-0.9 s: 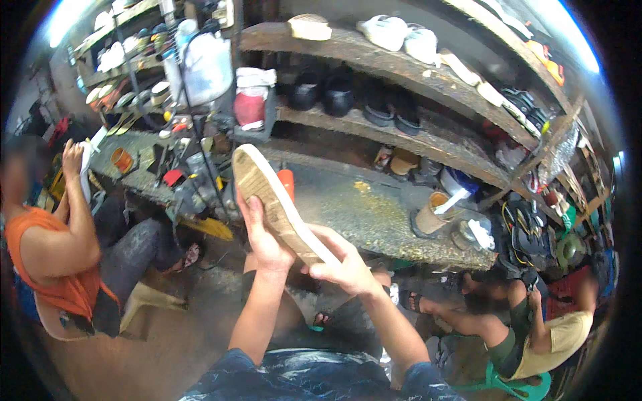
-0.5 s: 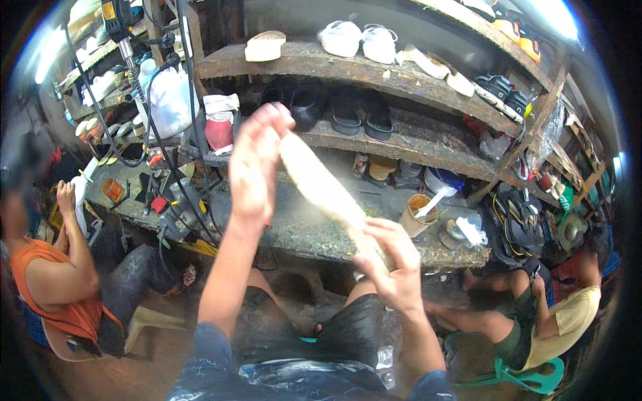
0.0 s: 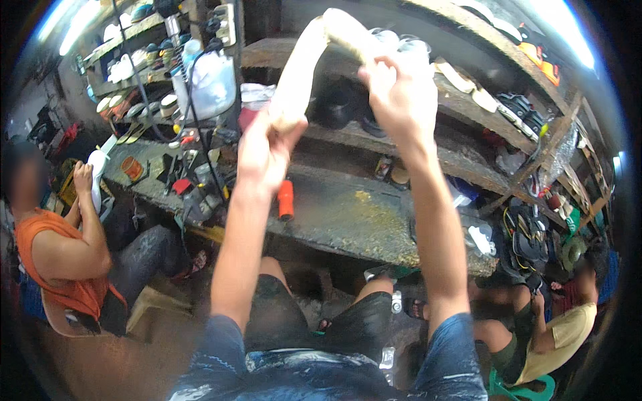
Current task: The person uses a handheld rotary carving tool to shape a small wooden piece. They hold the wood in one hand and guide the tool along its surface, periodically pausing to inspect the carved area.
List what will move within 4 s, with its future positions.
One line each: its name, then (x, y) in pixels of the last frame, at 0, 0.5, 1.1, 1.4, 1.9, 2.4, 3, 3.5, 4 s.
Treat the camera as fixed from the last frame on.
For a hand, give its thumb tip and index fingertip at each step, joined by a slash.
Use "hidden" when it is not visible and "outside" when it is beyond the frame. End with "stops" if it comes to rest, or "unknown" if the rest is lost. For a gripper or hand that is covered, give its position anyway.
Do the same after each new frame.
cream shoe sole: (299, 74) (277, 188) (338, 250) (320, 273) (315, 276) (327, 274) (328, 282) (333, 287) (335, 287)
flat glue brush: hidden hidden hidden hidden hidden hidden (466, 229) (413, 244) (368, 263)
left hand: (268, 108)/(280, 97) (252, 257)/(269, 227) (302, 284)/(321, 274) (312, 277)/(324, 265) (307, 282)/(320, 271) (316, 278)/(329, 265) (319, 284)/(332, 274) (323, 284)/(336, 275) (325, 286)/(339, 278)
right hand: (361, 74)/(379, 64) (317, 36)/(331, 30) (334, 248)/(355, 205) (391, 251)/(406, 234) (449, 214)/(452, 217) (466, 208)/(471, 211) (483, 226)/(484, 230) (429, 242)/(426, 243) (388, 255)/(388, 258)

